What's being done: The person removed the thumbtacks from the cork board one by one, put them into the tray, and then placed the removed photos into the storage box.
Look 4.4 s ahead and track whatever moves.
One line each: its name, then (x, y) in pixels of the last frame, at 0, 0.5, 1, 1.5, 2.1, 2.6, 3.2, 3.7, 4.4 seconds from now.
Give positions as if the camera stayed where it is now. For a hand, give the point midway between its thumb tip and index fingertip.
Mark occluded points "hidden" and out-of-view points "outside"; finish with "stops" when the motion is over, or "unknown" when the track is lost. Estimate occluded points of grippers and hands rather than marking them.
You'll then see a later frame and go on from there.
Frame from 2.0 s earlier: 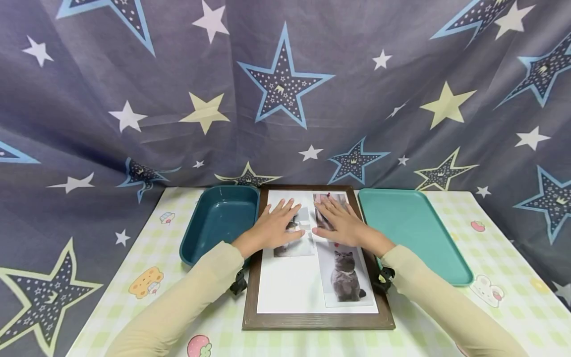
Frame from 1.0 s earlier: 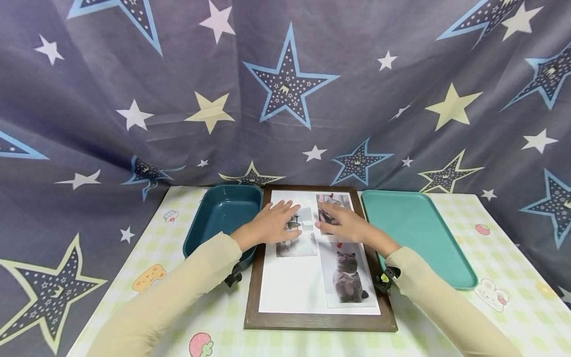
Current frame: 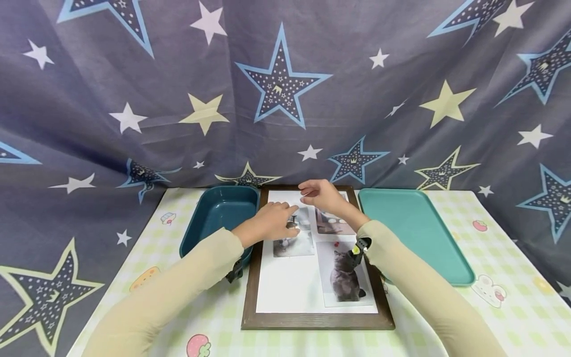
left hand: (291, 218) (290, 223) (291, 229) (291, 232) stops
right hand: (292, 194) (287, 196) (285, 201) (283, 206) (283, 209) stops

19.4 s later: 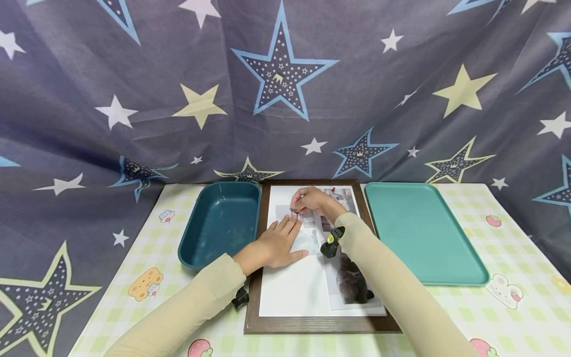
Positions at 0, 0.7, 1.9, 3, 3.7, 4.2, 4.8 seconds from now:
red thumbtack: (292, 208) (292, 208) (293, 200) (330, 189) (371, 179) (378, 178) (379, 182)
right hand: (286, 206) (285, 205) (286, 200) (323, 189) (361, 176) (367, 175) (369, 180)

